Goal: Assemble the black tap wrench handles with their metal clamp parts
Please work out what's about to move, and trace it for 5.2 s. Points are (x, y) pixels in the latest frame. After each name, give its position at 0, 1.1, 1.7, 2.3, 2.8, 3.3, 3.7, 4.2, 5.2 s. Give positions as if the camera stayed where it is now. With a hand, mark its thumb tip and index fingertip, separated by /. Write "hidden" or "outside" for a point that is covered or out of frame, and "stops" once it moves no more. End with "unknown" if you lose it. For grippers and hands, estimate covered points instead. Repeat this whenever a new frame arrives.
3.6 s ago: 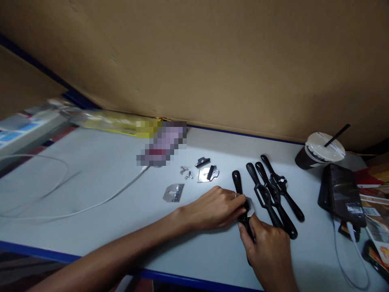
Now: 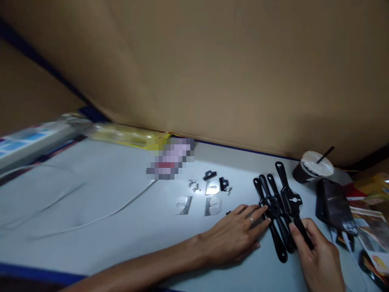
black wrench handle: (291, 202) (246, 225) (242, 225) (245, 222) (244, 222) (247, 221) (248, 220) (248, 220) (251, 225)
slotted silver metal plate: (297, 200) (250, 224) hidden hidden hidden hidden (250, 220) (251, 220) (255, 225)
black clamp cap: (291, 201) hidden hidden hidden hidden hidden hidden hidden (250, 225)
left hand: (255, 237)/(267, 220) (250, 220)/(242, 230) (249, 219)/(238, 229) (241, 220)/(243, 230) (245, 214)/(239, 226) (247, 221)/(244, 232) (247, 221)/(253, 227) (248, 222)/(257, 224) (247, 224)/(255, 219)
right hand: (290, 225)/(294, 238) (244, 247)/(246, 248) (241, 249)/(243, 247) (243, 248)/(243, 247) (241, 248)/(243, 247) (247, 246)/(245, 247) (246, 246)/(245, 244) (246, 246)/(245, 244) (249, 239)/(250, 249)

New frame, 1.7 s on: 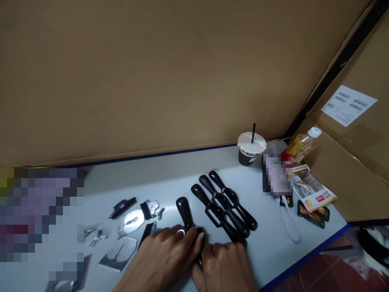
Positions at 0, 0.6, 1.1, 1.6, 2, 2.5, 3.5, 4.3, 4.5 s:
left hand: (194, 232)/(186, 248) (185, 239)/(193, 246) (190, 228)/(189, 242) (189, 238)/(191, 250) (187, 239)/(200, 239) (188, 241)/(203, 234) (189, 241)/(200, 229) (188, 235)/(185, 247) (192, 240)/(186, 251)
right hand: (199, 264)/(202, 259) (201, 261)/(202, 259) (197, 264)/(201, 261) (201, 260)/(201, 260) (200, 260)/(201, 257) (201, 260)/(201, 257) (203, 250)/(207, 259) stops

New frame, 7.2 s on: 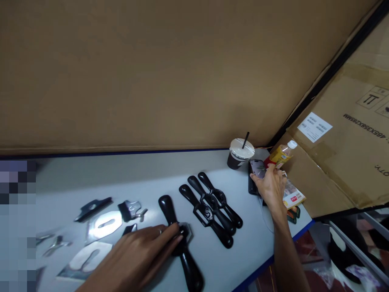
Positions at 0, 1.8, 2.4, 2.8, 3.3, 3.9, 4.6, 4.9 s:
black wrench handle: (179, 238) hidden (183, 235) (186, 232) (182, 235) (175, 237) stops
slotted silver metal plate: (186, 232) (186, 232) (190, 227) (193, 224) (188, 228) (184, 231) (123, 211) (110, 216)
black clamp cap: (181, 235) (181, 235) (184, 232) (187, 230) (181, 233) (177, 234) (125, 200) (118, 198)
silver thumb screw: hidden hidden hidden hidden (156, 210) (150, 217) stops
right hand: (255, 174)/(267, 168) (254, 175)/(267, 167) (192, 255)/(205, 260) (188, 247)/(192, 255) (182, 245)/(189, 257) (179, 251)/(189, 259) (181, 250)/(193, 260) (182, 250)/(194, 260)

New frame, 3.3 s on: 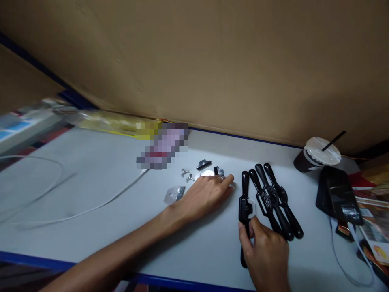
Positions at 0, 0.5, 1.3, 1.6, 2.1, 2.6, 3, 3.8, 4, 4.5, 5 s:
black wrench handle: (246, 211) (242, 210) (241, 211) (241, 211) (242, 211) (242, 211) (242, 211) (253, 206) (254, 206) (255, 206) (258, 206)
slotted silver metal plate: (251, 208) (247, 209) (218, 173) (210, 174) (208, 177) hidden hidden hidden hidden (206, 178) (206, 178)
black clamp cap: (246, 209) (243, 209) (219, 167) (215, 163) stops
left hand: (229, 187)/(226, 187) (241, 210)/(248, 205) (220, 166)/(214, 173) (213, 159)/(203, 169) (211, 162)/(203, 171) (211, 164)/(201, 174) (207, 160)/(198, 169) (218, 169)/(205, 180) (225, 180)/(213, 191) (246, 231)/(262, 222) (247, 229)/(262, 222)
right hand: (246, 220)/(247, 232) (246, 224)/(248, 234) (245, 224)/(249, 237) (245, 224)/(250, 237) (246, 223)/(249, 237) (247, 223)/(250, 238) (246, 222)/(249, 237) (259, 221)/(264, 235) (279, 219)/(281, 234) (295, 214)/(295, 217) (286, 247)/(290, 246)

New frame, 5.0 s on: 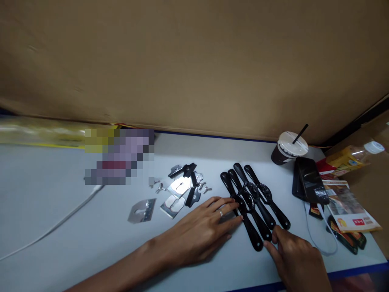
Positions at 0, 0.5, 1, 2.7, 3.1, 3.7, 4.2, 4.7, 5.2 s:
black wrench handle: (239, 204) (237, 201) (238, 200) (244, 197) stops
black wrench handle: (264, 193) (265, 193) (273, 197) hidden hidden (229, 211) stops
slotted silver metal plate: (181, 185) (181, 185) (181, 185) (181, 185) (181, 185) (181, 182) (228, 207) (231, 211) (233, 213)
left hand: (229, 230)/(244, 219) (227, 227)/(242, 215) (227, 228)/(243, 214) (151, 176)/(155, 176) (172, 186)/(172, 176) (175, 189)/(182, 177) (227, 216)/(232, 200) (231, 220)/(236, 206) (226, 219)/(236, 203)
right hand: (269, 238)/(273, 236) (276, 216)/(281, 221) (281, 212)/(281, 216) unknown

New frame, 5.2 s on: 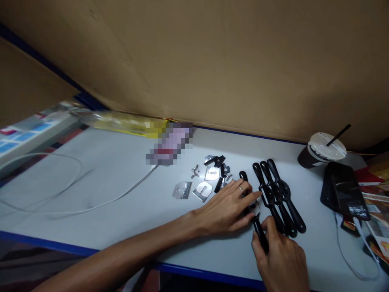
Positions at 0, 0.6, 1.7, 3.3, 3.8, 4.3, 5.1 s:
black smartphone: (349, 191) (349, 191) (349, 191) (349, 191) (340, 205) (331, 208) (345, 215)
left hand: (249, 212)/(259, 198) (248, 216)/(262, 198) (253, 223)/(258, 196) (251, 213)/(254, 183) (237, 191)/(246, 172) (232, 178)/(243, 164) unknown
right hand: (258, 233)/(260, 228) (259, 230)/(260, 229) (262, 234)/(253, 206) unknown

